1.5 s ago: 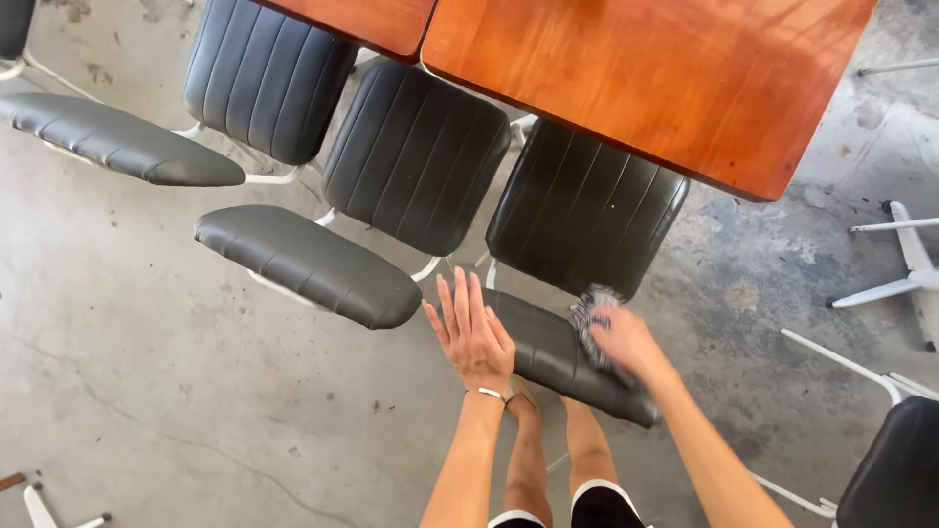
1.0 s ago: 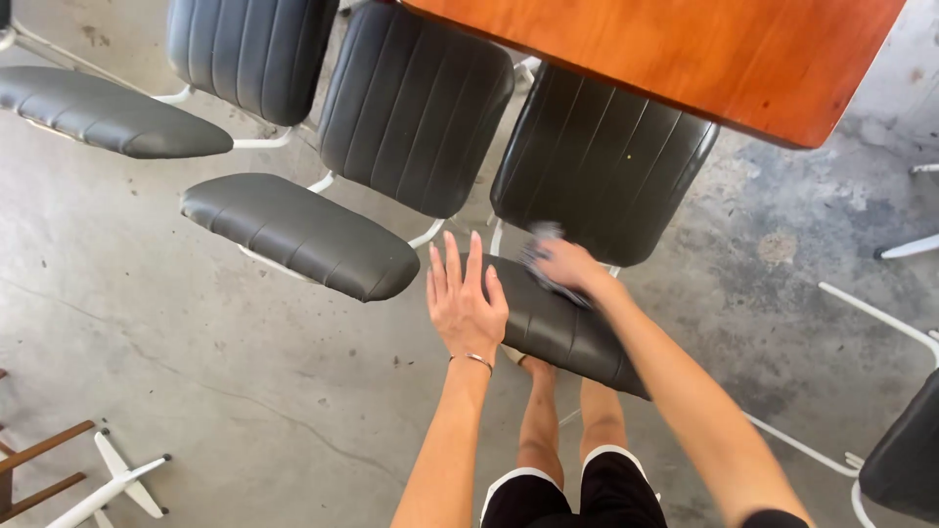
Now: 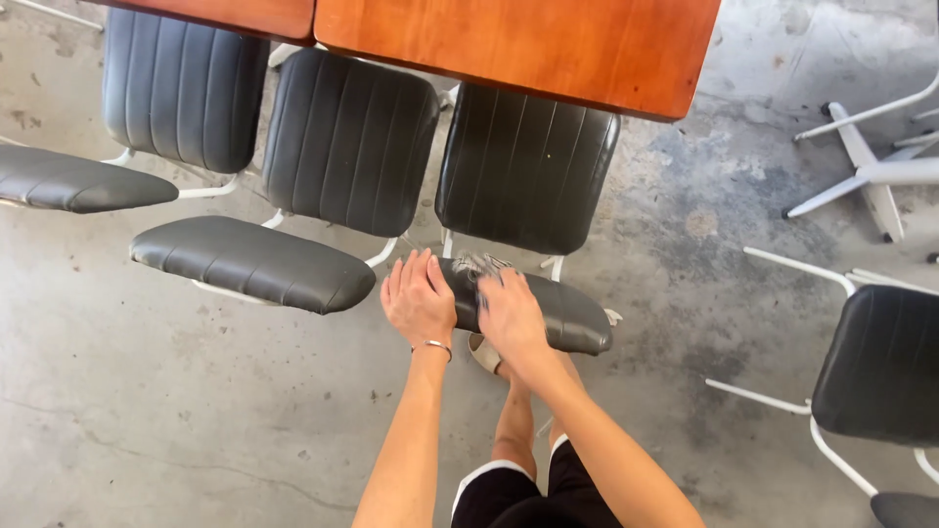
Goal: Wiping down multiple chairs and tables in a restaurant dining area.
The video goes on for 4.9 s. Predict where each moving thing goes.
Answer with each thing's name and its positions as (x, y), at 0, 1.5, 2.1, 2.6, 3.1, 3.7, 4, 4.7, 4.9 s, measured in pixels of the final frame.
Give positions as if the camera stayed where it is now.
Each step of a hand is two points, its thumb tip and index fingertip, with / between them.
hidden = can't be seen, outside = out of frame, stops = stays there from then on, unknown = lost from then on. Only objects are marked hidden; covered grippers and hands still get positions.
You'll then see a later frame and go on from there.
checkered cleaning cloth: (481, 271) (263, 199) (254, 164) (323, 102) (400, 101) (425, 118) (398, 209) (367, 253) (324, 251)
left hand: (431, 261)/(426, 254) (169, 199)/(163, 190) (180, 210)/(175, 197) (177, 205)/(174, 193) (179, 202)/(176, 193) (179, 200)/(178, 192) (171, 196)/(169, 187) (84, 186)/(85, 181) (86, 193)/(101, 185)
right hand: (492, 307)/(488, 288) (272, 195)/(259, 188) (249, 173)/(249, 175) (324, 132)/(317, 120) (388, 91)/(392, 94) (428, 113)/(437, 105) (393, 216)/(409, 202) (363, 257)/(362, 252) (317, 252)/(320, 246)

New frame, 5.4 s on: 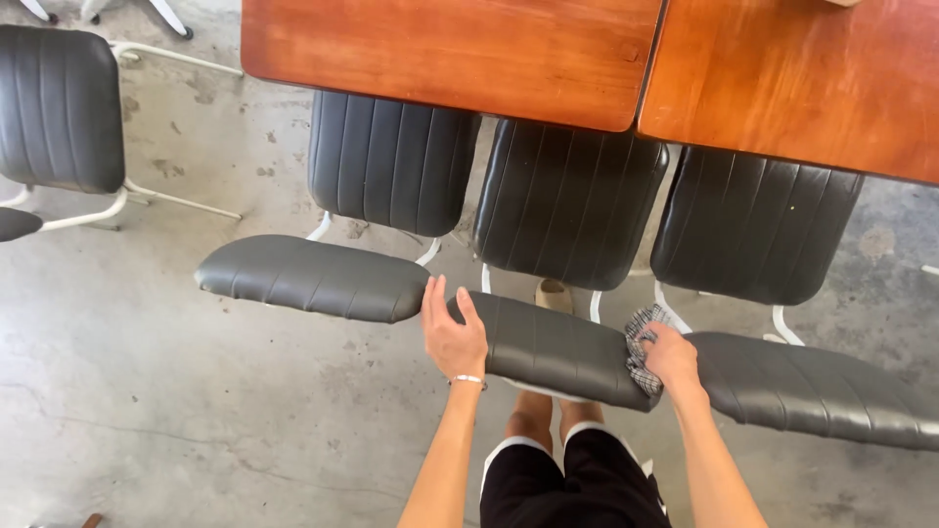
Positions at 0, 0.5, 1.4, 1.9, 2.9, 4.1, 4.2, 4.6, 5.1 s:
checkered cleaning cloth: (646, 346) (543, 298) (463, 277) (344, 225) (415, 229) hidden hidden (409, 189) (468, 200)
left hand: (458, 290)/(440, 277) (400, 331)/(408, 307) (221, 228)/(218, 222) (203, 212)/(204, 205) (251, 216)/(258, 204) (287, 166)/(297, 160) (277, 156)/(291, 149) (275, 102)/(291, 97) outside
right hand: (634, 342)/(632, 334) (534, 294)/(531, 284) (439, 260)/(446, 250) (344, 246)/(345, 235) (422, 208)/(433, 202) (403, 117)/(421, 110) (415, 144)/(435, 143) (388, 164)/(408, 170) (436, 196)/(459, 197)

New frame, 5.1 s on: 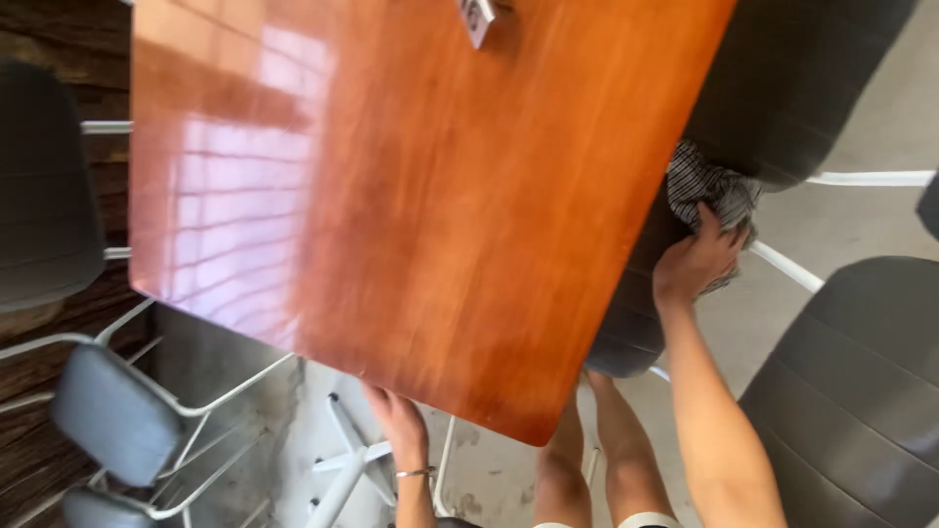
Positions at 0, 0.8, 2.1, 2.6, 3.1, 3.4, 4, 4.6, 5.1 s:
checkered cleaning cloth: (712, 198) (207, 41) outside outside (121, 186) (157, 163) (191, 142) (186, 215) (225, 283)
left hand: (388, 382)/(375, 364) (132, 137)/(109, 132) (132, 126)/(73, 107) (120, 137)/(68, 116) outside outside outside outside outside
right hand: (691, 244)/(703, 210) (206, 130)/(172, 83) outside (659, 50)/(657, 9) (124, 249)/(109, 217) (148, 203)/(153, 198) (191, 170)/(195, 163) (201, 243)/(206, 236) (185, 281)/(208, 276)

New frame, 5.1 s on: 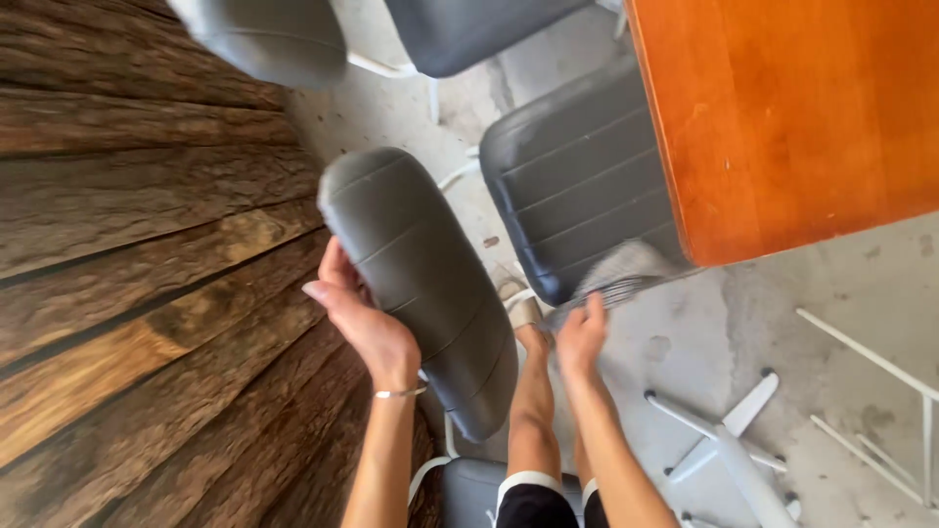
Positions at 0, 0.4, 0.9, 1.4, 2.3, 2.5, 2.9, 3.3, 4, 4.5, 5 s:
checkered cleaning cloth: (624, 279) (438, 277) (525, 285) (380, 34) outside outside outside hidden hidden outside outside
left hand: (309, 278)/(342, 230) (320, 271)/(343, 229) (348, 249)/(343, 219) (259, 172)/(264, 152) outside outside outside outside outside outside outside
right hand: (583, 304)/(594, 288) (453, 352)/(429, 328) (525, 325)/(521, 308) (396, 89)/(365, 43) outside outside outside outside outside (456, 16)/outside outside

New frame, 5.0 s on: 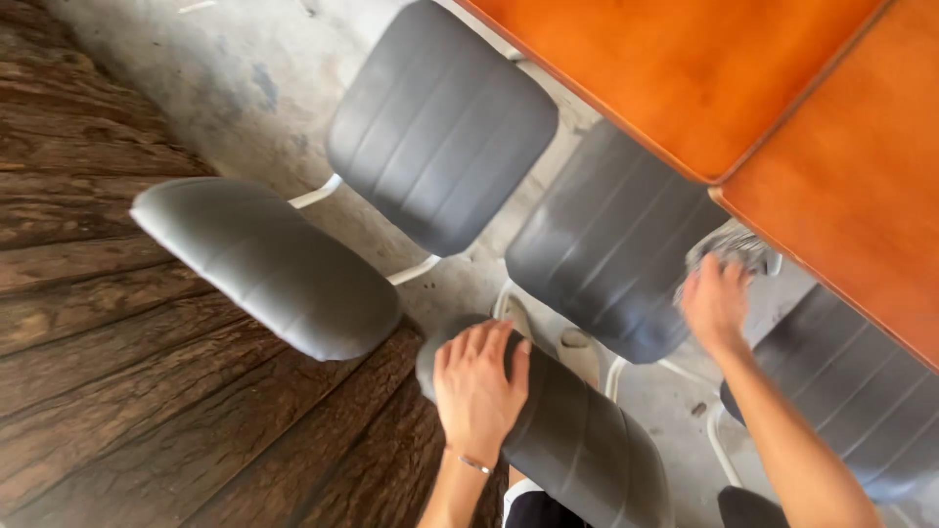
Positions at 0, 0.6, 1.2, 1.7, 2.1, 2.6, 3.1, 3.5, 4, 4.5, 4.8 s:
checkered cleaning cloth: (729, 252) (369, 168) (359, 42) (420, 15) (517, 62) (369, 225) (265, 177) (274, 271) (363, 192) outside outside
left hand: (519, 338)/(502, 318) (228, 182)/(190, 150) (256, 140)/(244, 129) (257, 138)/(247, 128) (245, 128)/(240, 121) (87, 111)/(136, 102) (132, 181)/(135, 170) (99, 171)/(98, 158) (96, 125)/(80, 90) unknown
right hand: (694, 272)/(709, 260) (382, 200)/(365, 189) (362, 72)/(358, 66) (421, 60)/(414, 53) (512, 118)/(511, 107) (387, 233)/(371, 229) (296, 192)/(282, 185) (316, 295)/(296, 287) (410, 280)/(401, 250) outside outside

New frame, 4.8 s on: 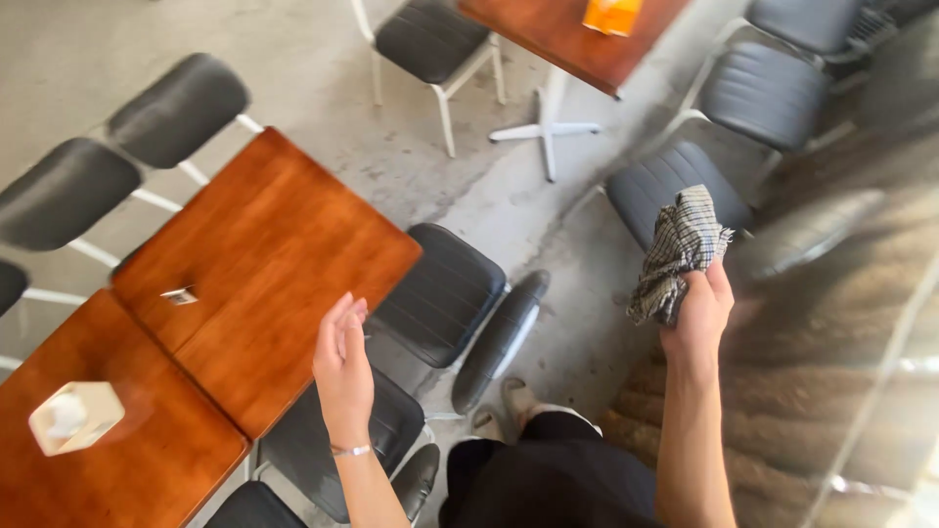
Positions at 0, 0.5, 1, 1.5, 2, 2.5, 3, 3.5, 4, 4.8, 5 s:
checkered cleaning cloth: (681, 252) (848, 262) outside (843, 166) (823, 186) (811, 191) (806, 217) (751, 208) (684, 163) (699, 199) (684, 171)
left hand: (353, 319)/(352, 298) (561, 188)/(556, 177) (677, 93)/(669, 89) (666, 144)/(658, 147) (648, 193)/(624, 164) (647, 191)/(622, 161) (646, 191)/(622, 160) (643, 187)/(623, 160) (634, 173)/(616, 171) stops
right hand: (682, 269)/(685, 236) (850, 276)/(880, 239) outside (834, 184)/(831, 174) (801, 192)/(801, 193) (791, 196)/(788, 200) (810, 227)/(797, 223) (739, 211)/(734, 207) (678, 175)/(679, 176) (683, 206)/(683, 206) (664, 176)/(667, 172)

